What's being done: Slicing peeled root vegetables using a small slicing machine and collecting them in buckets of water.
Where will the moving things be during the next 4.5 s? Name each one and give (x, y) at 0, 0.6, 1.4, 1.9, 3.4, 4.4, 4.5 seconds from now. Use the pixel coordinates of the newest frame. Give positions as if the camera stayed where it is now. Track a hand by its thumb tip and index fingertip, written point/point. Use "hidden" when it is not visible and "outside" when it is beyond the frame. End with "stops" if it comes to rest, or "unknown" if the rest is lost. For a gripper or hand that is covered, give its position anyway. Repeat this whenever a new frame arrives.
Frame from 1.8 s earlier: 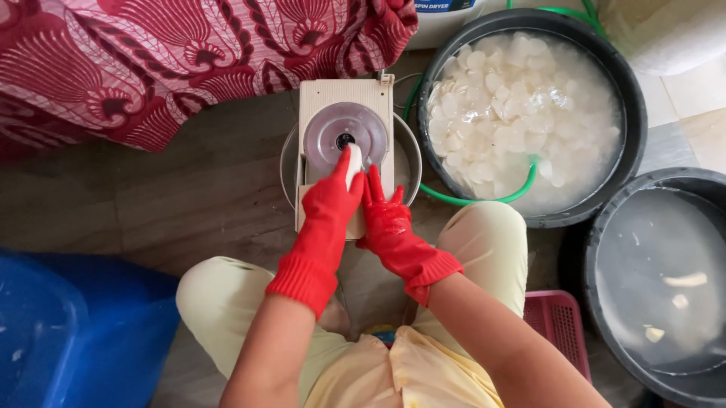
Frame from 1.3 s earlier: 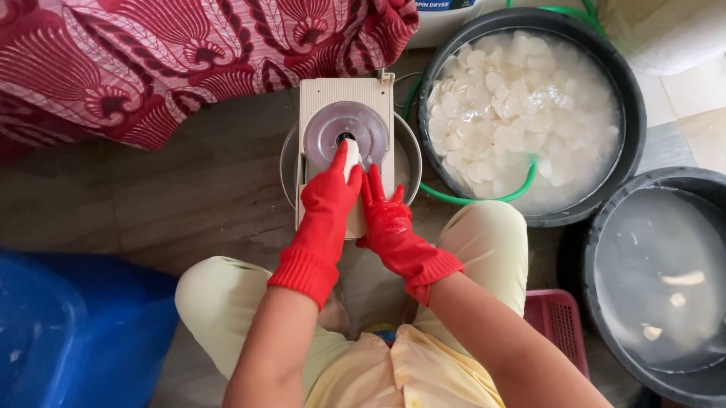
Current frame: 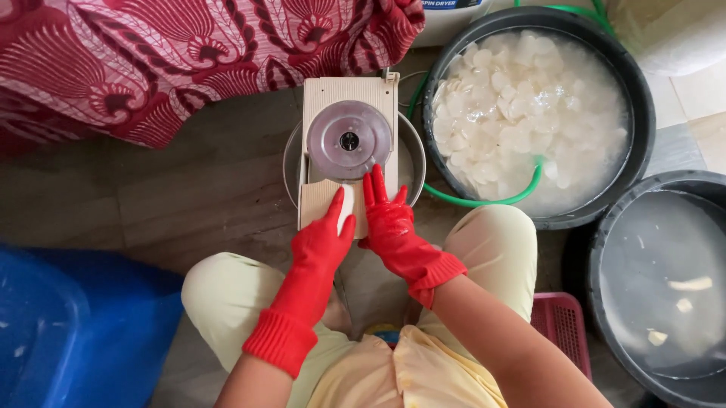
peeled white root vegetable piece: (346, 205) (348, 198) (354, 155) (354, 157) (352, 168) (350, 184) (354, 161)
left hand: (352, 217)/(341, 190) (355, 209)/(344, 184) (362, 164)/(348, 137) (361, 164)/(346, 138) (360, 175)/(347, 152) (357, 192)/(344, 168) (362, 167)/(348, 142)

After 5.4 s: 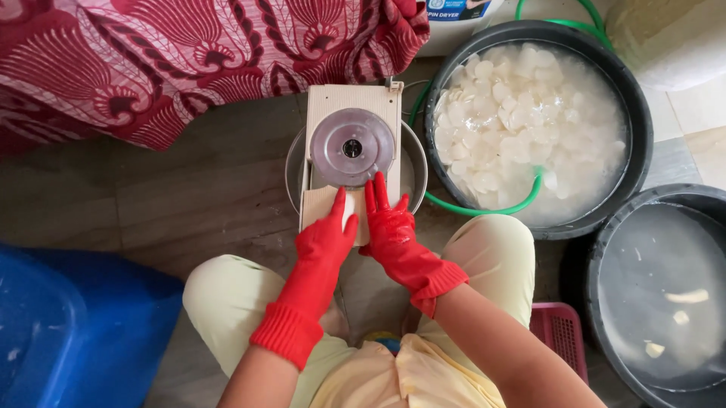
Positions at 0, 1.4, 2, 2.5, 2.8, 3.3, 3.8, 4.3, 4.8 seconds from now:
peeled white root vegetable piece: (348, 207) (351, 194) (349, 205) (351, 199) (357, 163) (356, 160) (358, 163) (356, 164) hidden
left hand: (356, 215)/(342, 191) (359, 199)/(346, 199) (356, 211)/(344, 211) (358, 205)/(345, 205) (364, 167)/(353, 168) (363, 162)/(352, 163) (363, 166)/(351, 165) (362, 166)/(349, 162) (363, 175)/(349, 177)

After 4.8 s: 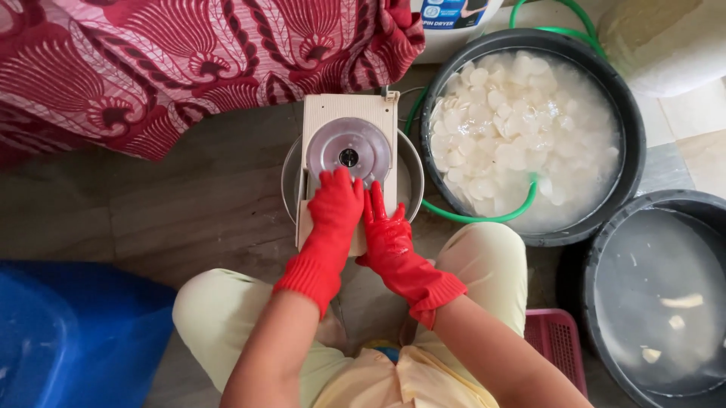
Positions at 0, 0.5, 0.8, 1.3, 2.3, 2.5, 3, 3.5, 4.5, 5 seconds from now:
left hand: (360, 184)/(346, 185) (358, 189)/(344, 190) (357, 197)/(343, 199) (351, 159)/(340, 164) (346, 218)/(341, 201) (347, 212)/(340, 195) (348, 222)/(344, 205) (344, 220)/(340, 202) (346, 213)/(343, 192) (346, 206)/(345, 185)
right hand: (360, 261)/(365, 196) (360, 262)/(365, 197) (361, 263)/(366, 198) (360, 265)/(364, 199) (363, 280)/(362, 213) (366, 278)/(360, 214) (360, 270)/(365, 205) stops

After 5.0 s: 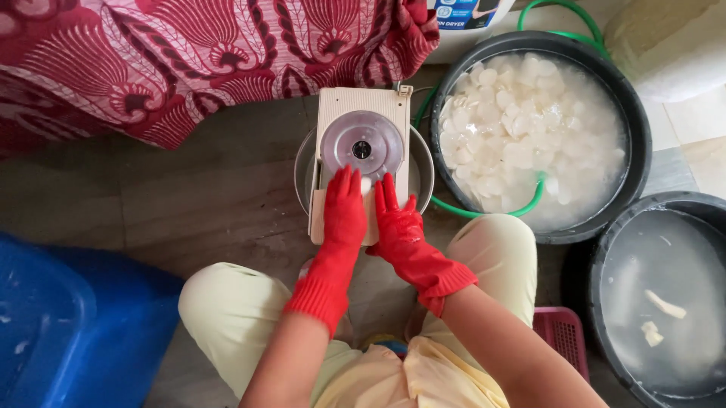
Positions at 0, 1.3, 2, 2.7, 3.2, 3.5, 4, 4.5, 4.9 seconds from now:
peeled white root vegetable piece: (365, 185) (370, 182) (372, 170) (370, 169) (369, 168) (368, 168) (370, 173) hidden hidden
left hand: (357, 193)/(357, 172) (361, 187)/(365, 167) (361, 176)/(367, 153) (351, 208)/(357, 187) (354, 204)/(360, 183) (359, 171)/(364, 149) (359, 175)/(365, 152) (359, 183)/(365, 162) (357, 205)/(366, 184)

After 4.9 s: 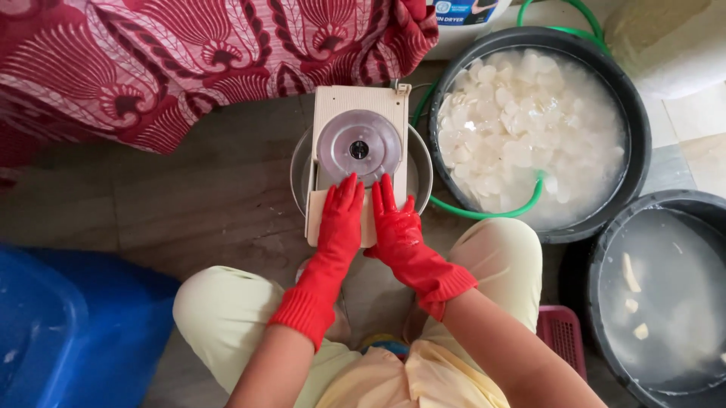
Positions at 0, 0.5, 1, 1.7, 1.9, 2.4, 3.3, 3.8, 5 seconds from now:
left hand: (353, 208)/(362, 186) (354, 211)/(364, 189) (356, 213)/(364, 191) (368, 145)/(348, 119) (363, 154)/(350, 129) (357, 143)/(348, 118) (370, 162)/(364, 135) (371, 167)/(370, 141) (373, 147)/(365, 121)

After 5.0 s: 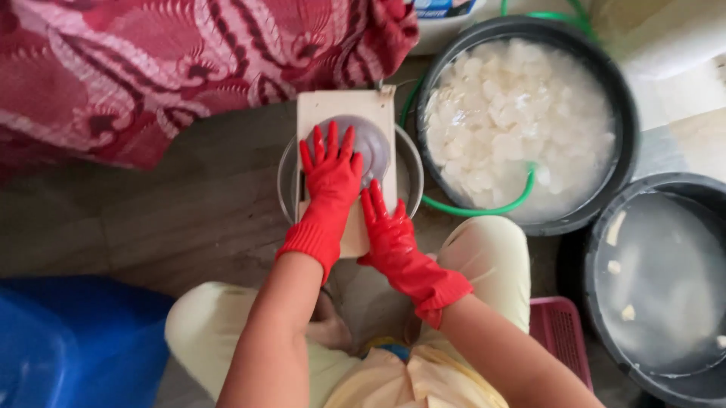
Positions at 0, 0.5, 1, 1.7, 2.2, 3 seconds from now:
left hand: (360, 155)/(351, 129) (358, 159)/(354, 137) (358, 177)/(349, 149) (369, 239)/(361, 206) (355, 262)/(357, 241) (355, 198)/(339, 173)
right hand: (362, 259)/(365, 194) (363, 262)/(365, 195) (363, 262)/(365, 193) (361, 275)/(367, 206) (366, 251)/(389, 218) (616, 201)/(621, 189)

